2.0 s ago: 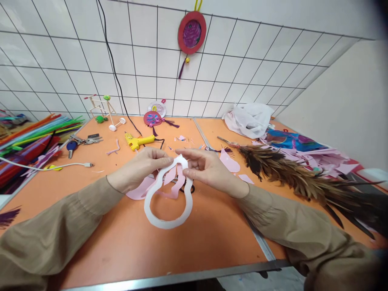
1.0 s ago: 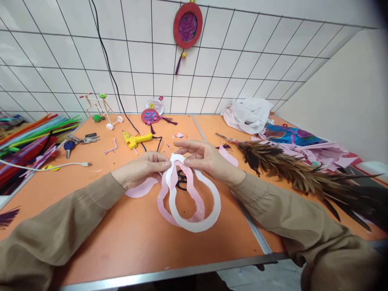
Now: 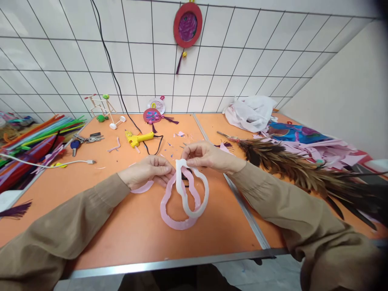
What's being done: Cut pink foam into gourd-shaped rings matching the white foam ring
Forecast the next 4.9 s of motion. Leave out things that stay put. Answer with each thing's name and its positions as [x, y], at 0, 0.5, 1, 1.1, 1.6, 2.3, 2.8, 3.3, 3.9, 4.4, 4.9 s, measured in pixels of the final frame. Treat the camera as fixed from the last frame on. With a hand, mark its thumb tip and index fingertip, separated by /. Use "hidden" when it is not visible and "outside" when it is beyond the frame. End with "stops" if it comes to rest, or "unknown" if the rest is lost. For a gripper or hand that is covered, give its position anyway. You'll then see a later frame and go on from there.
white gourd-shaped foam ring: [192, 188] [186, 167] [197, 143] [197, 144] [197, 147] stops
pink gourd-shaped foam ring: [180, 199] [174, 206] [177, 204] [178, 205] [178, 196] [169, 170] [161, 144] [155, 139] [165, 121] [169, 127] [175, 133]
black-handled scissors: [183, 177] [183, 177] [183, 177] [183, 177] [183, 177] [179, 181] [176, 181] [184, 170] [185, 137] [185, 139] [184, 135]
left hand: [177, 168]/[177, 176] [181, 172]/[182, 180] [175, 166]/[172, 178] [178, 171]/[170, 181] [173, 176]/[167, 179] [153, 156]/[149, 163] [149, 154]/[145, 155] [149, 146]/[143, 151] [166, 124]/[160, 133] [167, 128]/[162, 136] [172, 132]/[169, 141]
right hand: [185, 164]/[184, 162] [186, 145]/[189, 141] [203, 130]/[206, 126] [204, 129]/[208, 125] [181, 163]/[176, 162] [192, 180]/[190, 183] [194, 184]/[187, 184] [201, 179]/[185, 179] [195, 160]/[184, 147] [193, 162]/[182, 150] [187, 158]/[183, 158]

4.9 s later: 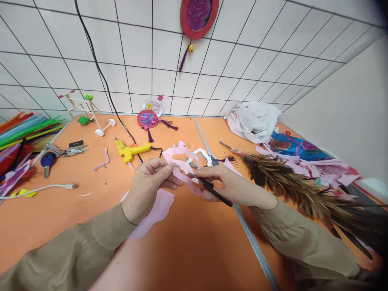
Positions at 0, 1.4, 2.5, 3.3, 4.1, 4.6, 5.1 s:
black-handled scissors: [202, 182] [195, 182] [194, 182] stops
left hand: [179, 164]/[175, 172] [182, 172]/[180, 180] [183, 171]/[178, 180] [183, 170]/[178, 180] [181, 169]/[177, 180] [179, 167]/[178, 179] [177, 166]/[175, 178]
right hand: [196, 194]/[190, 189] [195, 198]/[198, 196] stops

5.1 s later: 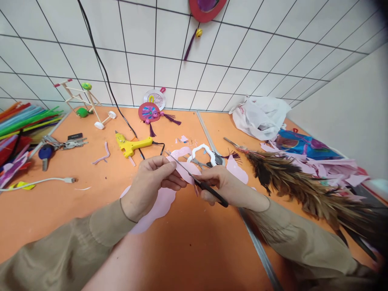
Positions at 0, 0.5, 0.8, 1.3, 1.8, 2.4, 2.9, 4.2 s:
right hand: [199, 198]/[201, 195] [199, 196]/[202, 195] [200, 196]/[204, 196] [201, 196]/[201, 196] [200, 196]/[197, 194] [198, 195]/[195, 193] [200, 196]/[193, 192] [201, 196]/[198, 196]

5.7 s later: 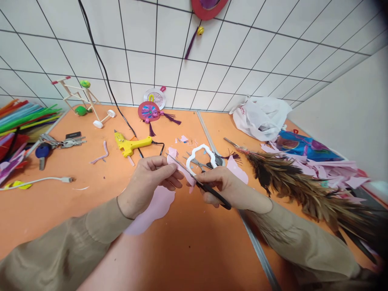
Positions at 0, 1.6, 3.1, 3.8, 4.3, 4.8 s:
pink gourd-shaped foam ring: [180, 166] [183, 169] [221, 192] [213, 196] [211, 204] [212, 213]
black-handled scissors: [199, 183] [202, 184] [180, 232] stops
left hand: [180, 165]/[179, 176] [178, 165]/[177, 174] [214, 193]/[205, 200] [207, 198]/[196, 206] [211, 205]/[193, 212] [216, 217]/[198, 227]
right hand: [201, 198]/[194, 195] [207, 202]/[200, 196] [198, 245]/[197, 248] [204, 197]/[203, 200] [200, 201]/[202, 205] [205, 206]/[216, 220]

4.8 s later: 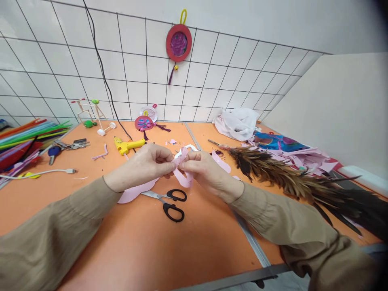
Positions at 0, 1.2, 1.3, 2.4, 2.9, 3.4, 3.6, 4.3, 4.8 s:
pink gourd-shaped foam ring: [183, 168] [172, 158] [175, 159] [161, 140] [152, 135] [154, 141] [154, 140] [153, 137] [153, 137]
black-handled scissors: [166, 201] [166, 201] [166, 201] [162, 199] [165, 201] [172, 188] [172, 152] [170, 156] [169, 156]
left hand: [184, 167]/[172, 177] [173, 154]/[167, 163] [172, 154]/[167, 164] [150, 141]/[155, 140] [156, 141]/[157, 140] [156, 146]/[155, 142] [157, 144]/[153, 144] [156, 140]/[155, 145] [156, 141]/[153, 142]
right hand: [179, 167]/[188, 177] [209, 146]/[205, 149] [195, 145]/[189, 134] [175, 191]/[174, 194] [174, 209]/[174, 203] [184, 194]/[160, 187] [179, 170]/[160, 157] [174, 166]/[167, 156] [175, 165]/[167, 154]

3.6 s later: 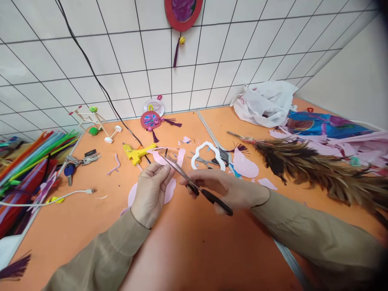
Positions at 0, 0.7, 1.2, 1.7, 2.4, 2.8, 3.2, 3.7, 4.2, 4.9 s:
pink gourd-shaped foam ring: [169, 158] [166, 155] [167, 156] [165, 155] [163, 151] [161, 151] [161, 150] stops
black-handled scissors: [195, 185] [189, 173] stops
right hand: [211, 220]/[180, 186] [195, 184]/[186, 172] [196, 182]/[185, 169] [197, 181]/[184, 168] [201, 178]/[187, 170] stops

